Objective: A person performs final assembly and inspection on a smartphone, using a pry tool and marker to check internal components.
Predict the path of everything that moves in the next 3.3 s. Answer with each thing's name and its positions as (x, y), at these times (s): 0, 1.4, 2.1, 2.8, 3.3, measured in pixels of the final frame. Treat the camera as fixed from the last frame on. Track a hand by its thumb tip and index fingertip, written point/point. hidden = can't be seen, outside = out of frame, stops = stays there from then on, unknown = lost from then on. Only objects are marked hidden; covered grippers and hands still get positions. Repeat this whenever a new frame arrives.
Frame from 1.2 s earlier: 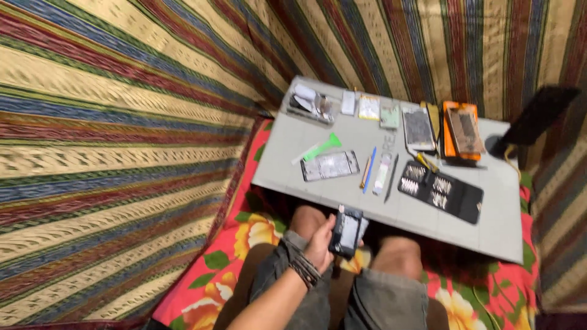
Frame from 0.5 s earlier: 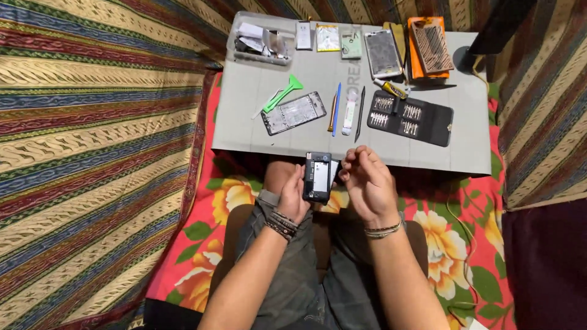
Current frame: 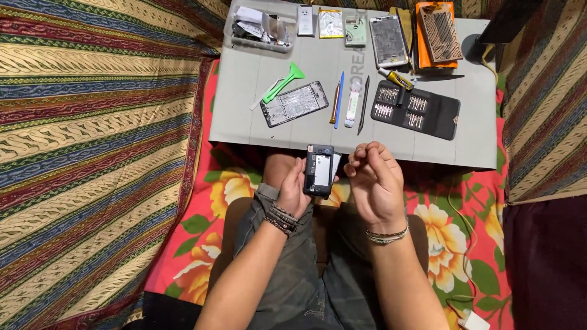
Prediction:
left hand: (301, 157)/(321, 151) (304, 160)/(313, 152) (339, 195)/(309, 155) (315, 177)/(321, 159) (309, 173)/(323, 165)
right hand: (373, 150)/(369, 147) (348, 166)/(342, 159) (341, 168)/(333, 173) (349, 168)/(340, 163) (348, 164)/(334, 164)

